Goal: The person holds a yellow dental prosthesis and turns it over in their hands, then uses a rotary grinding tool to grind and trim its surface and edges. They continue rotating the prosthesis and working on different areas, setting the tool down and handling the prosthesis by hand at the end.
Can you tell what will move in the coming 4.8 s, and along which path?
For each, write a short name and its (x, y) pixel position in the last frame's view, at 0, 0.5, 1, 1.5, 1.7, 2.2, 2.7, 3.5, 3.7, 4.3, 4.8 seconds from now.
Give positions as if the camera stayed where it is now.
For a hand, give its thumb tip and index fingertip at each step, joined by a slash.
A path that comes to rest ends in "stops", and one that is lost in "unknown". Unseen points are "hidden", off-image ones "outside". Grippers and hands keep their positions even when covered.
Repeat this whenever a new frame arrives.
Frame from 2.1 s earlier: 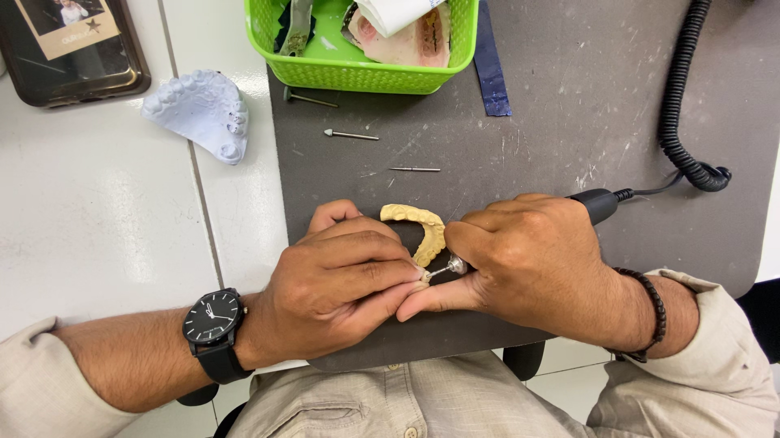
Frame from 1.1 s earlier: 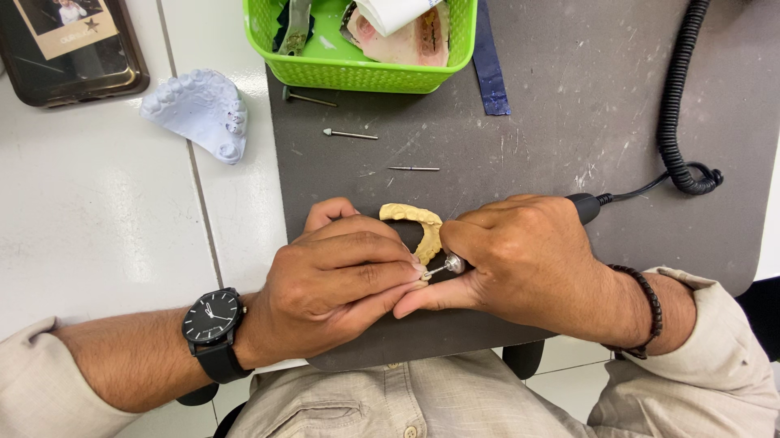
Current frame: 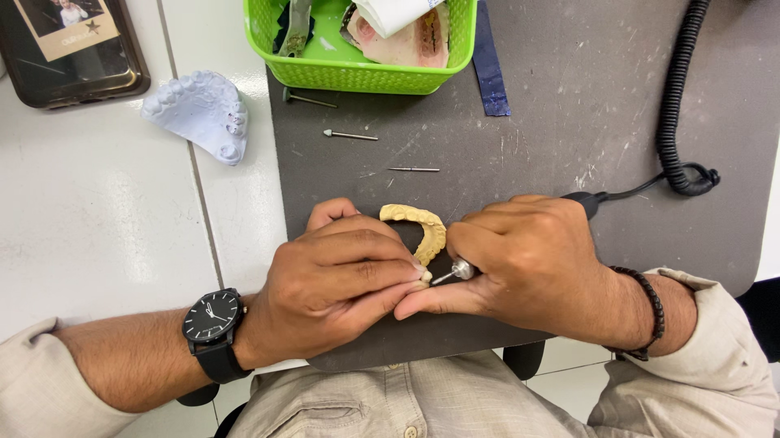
black rotary grinding handpiece: (463, 269) (482, 278) (481, 264) (454, 260) (454, 263) (454, 261) (455, 265) stops
small ivory dental crown prosthesis: (425, 276) (415, 246) (422, 256) (425, 274) (425, 274) (425, 274) (424, 277) stops
left hand: (410, 291)/(412, 275) (407, 259)/(411, 244) (415, 274)/(415, 258) (413, 294)/(415, 279) (413, 295)/(416, 279) (413, 291)/(413, 279) (412, 294)/(413, 281) stops
right hand: (407, 310)/(479, 264) (427, 261)/(431, 239) (431, 282)/(451, 245) (407, 317)/(460, 253) (408, 317)/(460, 256) (406, 317)/(461, 255) (404, 316)/(464, 258) (402, 317)/(467, 262) (402, 319)/(467, 262) (401, 319)/(468, 264) (400, 321)/(469, 269)

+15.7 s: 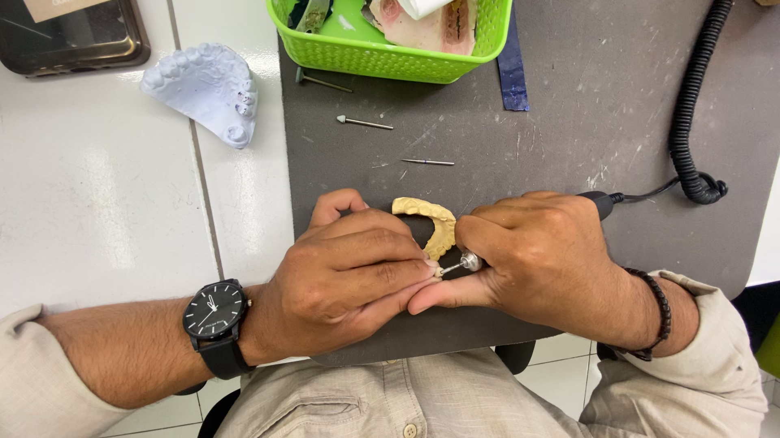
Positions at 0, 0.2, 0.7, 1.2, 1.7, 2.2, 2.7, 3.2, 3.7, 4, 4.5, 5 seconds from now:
black rotary grinding handpiece: (470, 262) (467, 263) (472, 262) (469, 264) (469, 263) (467, 264) (470, 261) (472, 262) (467, 265) (500, 266) (506, 280) (473, 256)
small ivory dental crown prosthesis: (438, 271) (437, 271) (438, 275) (437, 274) (437, 274) (437, 273) (437, 274) (438, 274) (436, 273) (433, 252) (433, 244) (436, 262)
left hand: (419, 298)/(426, 277) (419, 297)/(426, 276) (425, 299)/(425, 279) (427, 298)/(426, 277) (423, 298)/(425, 278) (423, 298)/(425, 278) (427, 301)/(425, 279) (421, 299)/(425, 279) (421, 299)/(425, 279) (424, 272)/(422, 253) (425, 260)/(429, 238) (427, 283)/(425, 264)
right hand: (416, 313)/(486, 255) (418, 314)/(483, 257) (418, 316)/(493, 257) (419, 316)/(497, 261) (417, 316)/(494, 260) (418, 318)/(495, 263) (419, 318)/(499, 260) (419, 319)/(494, 260) (418, 318)/(490, 265) (435, 283)/(469, 248) (451, 257)/(442, 233) (414, 305)/(477, 242)

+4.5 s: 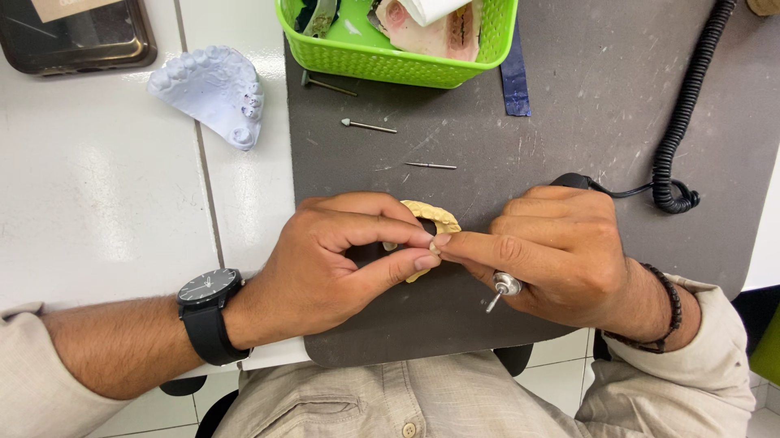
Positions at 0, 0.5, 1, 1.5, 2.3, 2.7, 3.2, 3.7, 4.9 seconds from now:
black rotary grinding handpiece: (507, 282) (474, 258) (466, 262) stops
small ivory dental crown prosthesis: (435, 246) (438, 264) (439, 269) stops
left hand: (427, 261)/(431, 240) (429, 285)/(427, 266) (428, 295)/(431, 274) (427, 296)/(430, 274) (426, 294)/(428, 276) (429, 296)/(431, 276) (428, 295)/(429, 276) (428, 293)/(427, 276) (428, 298)/(429, 282)
right hand: (453, 259)/(445, 235) (415, 305)/(478, 244) (419, 313)/(485, 256) (420, 315)/(483, 256) (419, 315)/(481, 256) (421, 317)/(483, 258) (421, 317)/(485, 260) (421, 318)/(486, 258) (423, 315)/(494, 262)

